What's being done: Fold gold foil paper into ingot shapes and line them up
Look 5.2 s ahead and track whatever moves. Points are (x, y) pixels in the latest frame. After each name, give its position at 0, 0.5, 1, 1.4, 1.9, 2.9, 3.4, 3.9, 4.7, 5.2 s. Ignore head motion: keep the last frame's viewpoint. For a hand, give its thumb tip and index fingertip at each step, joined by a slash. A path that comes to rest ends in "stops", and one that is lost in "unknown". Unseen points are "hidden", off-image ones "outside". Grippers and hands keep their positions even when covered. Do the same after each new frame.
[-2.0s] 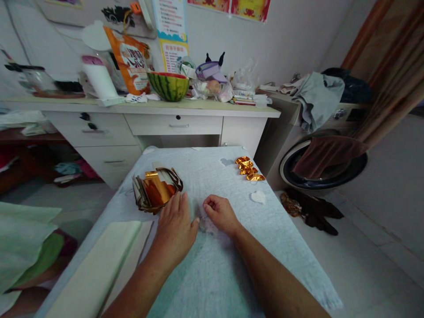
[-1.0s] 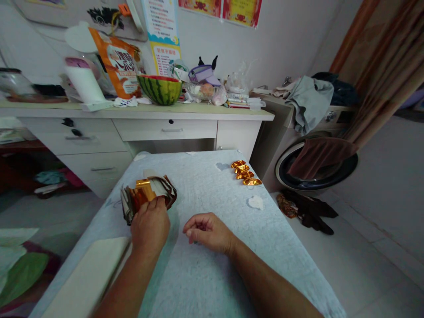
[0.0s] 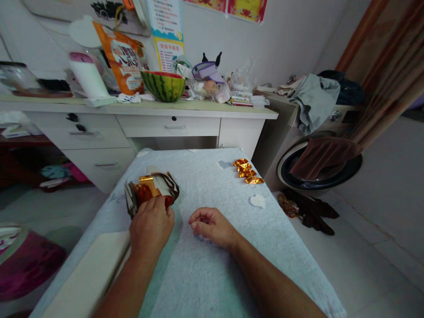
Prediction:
gold foil paper sheet with white back: (150, 193) (146, 196) (145, 201) (184, 213) (194, 221) (200, 226) (194, 228) (196, 224) (194, 217) (194, 216)
left hand: (168, 207)/(166, 204) (166, 205)/(168, 201) (159, 211)/(157, 216) (185, 217)/(178, 200) (187, 219)/(189, 197) (195, 230)/(207, 217) (203, 222)/(207, 223) (199, 223)/(201, 228) (191, 216)/(189, 210) (190, 215)/(187, 210)
right hand: (190, 227)/(191, 227) (190, 228)/(192, 227) (196, 217)/(196, 216) (208, 205)/(208, 205) (210, 206)/(213, 190) (219, 212)/(211, 212) (215, 223)/(212, 219) (217, 214)/(217, 221) (213, 208)/(215, 203) (214, 209)/(212, 209)

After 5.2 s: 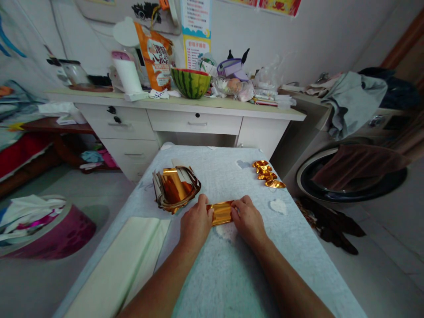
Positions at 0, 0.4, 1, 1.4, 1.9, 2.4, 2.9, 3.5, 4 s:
left hand: (210, 210)/(207, 205) (209, 210)/(209, 208) (220, 221)/(225, 212) (218, 221)/(223, 211) (217, 220)/(223, 210) (215, 220)/(222, 208) (213, 219)/(220, 207) (216, 212)/(220, 207) (214, 212)/(217, 199)

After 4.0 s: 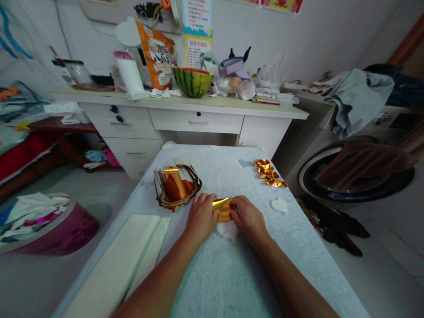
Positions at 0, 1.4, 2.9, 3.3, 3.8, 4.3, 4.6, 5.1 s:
gold foil paper sheet with white back: (222, 209) (230, 214) (228, 221) stops
left hand: (215, 210)/(217, 198) (223, 212)/(225, 210) (218, 211)/(222, 215) (218, 211)/(219, 217) (218, 214)/(218, 213) (222, 215)/(224, 219) (226, 225)/(226, 218) (226, 233)/(227, 217)
right hand: (233, 211)/(229, 205) (236, 203)/(239, 204) (237, 204)/(235, 207) (235, 205)/(233, 207) (235, 206)/(234, 208) (235, 206)/(236, 205) (238, 206)/(235, 206) (230, 225)/(232, 212)

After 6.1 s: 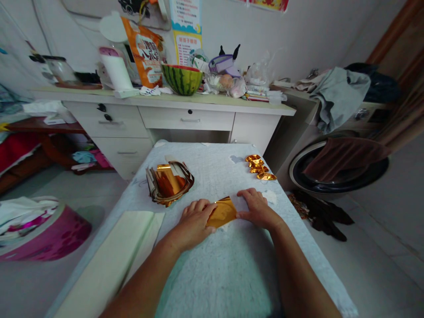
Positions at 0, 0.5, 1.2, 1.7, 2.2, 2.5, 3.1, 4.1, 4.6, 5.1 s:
left hand: (212, 229)/(219, 207) (211, 230)/(220, 207) (218, 227)/(218, 220) (215, 220)/(217, 226) (212, 218)/(213, 223) (213, 218)/(214, 224) (203, 220)/(203, 225) (215, 216)/(217, 221) (213, 215)/(211, 219) (210, 216)/(210, 218)
right hand: (239, 215)/(237, 196) (236, 211)/(232, 205) (228, 219)/(220, 219) (221, 221)/(220, 222) (237, 213)/(234, 214) (230, 216)/(228, 217) (231, 216)/(230, 219) (233, 213)/(231, 215) (234, 210)/(236, 214) (233, 211)/(237, 213)

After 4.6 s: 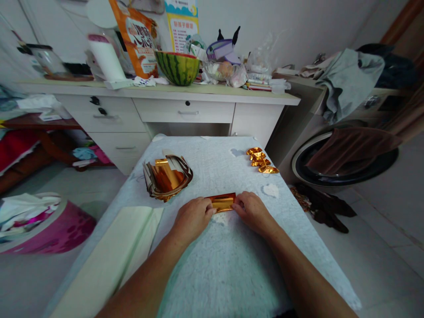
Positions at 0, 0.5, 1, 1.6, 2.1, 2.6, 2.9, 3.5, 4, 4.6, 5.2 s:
left hand: (213, 209)/(211, 214) (210, 211)/(210, 213) (210, 210)/(209, 213) (209, 211)/(209, 210) (208, 211)/(210, 213) (206, 212)/(210, 213) (204, 212)/(210, 213) (203, 213)/(210, 215) (204, 214)/(210, 216) (210, 217)/(208, 214) (210, 212)/(211, 203)
right hand: (234, 204)/(236, 208) (233, 205)/(238, 208) (233, 205)/(238, 208) (233, 205)/(238, 207) (233, 205)/(229, 209) (213, 210)/(226, 204) (216, 211)/(227, 204) (237, 205)/(242, 198) (241, 204)/(242, 200) (231, 211)/(228, 206) (235, 209)/(233, 198)

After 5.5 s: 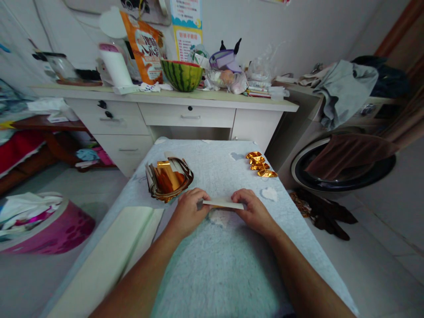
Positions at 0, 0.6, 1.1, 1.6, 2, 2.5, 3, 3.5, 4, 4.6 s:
gold foil paper sheet with white back: (223, 205) (221, 208) (224, 204) (224, 199) (214, 200) (225, 191) (224, 203) (222, 214) (223, 217) (222, 218)
left hand: (209, 205)/(211, 205) (213, 202)/(210, 192) (210, 201)/(212, 198) (227, 211)/(230, 202) (226, 207)/(221, 208) (214, 198)/(214, 202) (211, 200)/(209, 194) (208, 212)/(212, 210) (212, 215)/(222, 217) (212, 221)/(224, 216)
right hand: (234, 206)/(234, 206) (233, 200)/(237, 191) (234, 199)/(238, 197) (231, 198)/(235, 200) (229, 211)/(221, 199) (239, 192)/(238, 186) (236, 194)/(237, 197) (234, 205)/(234, 195) (232, 215)/(228, 213) (232, 227)/(228, 217)

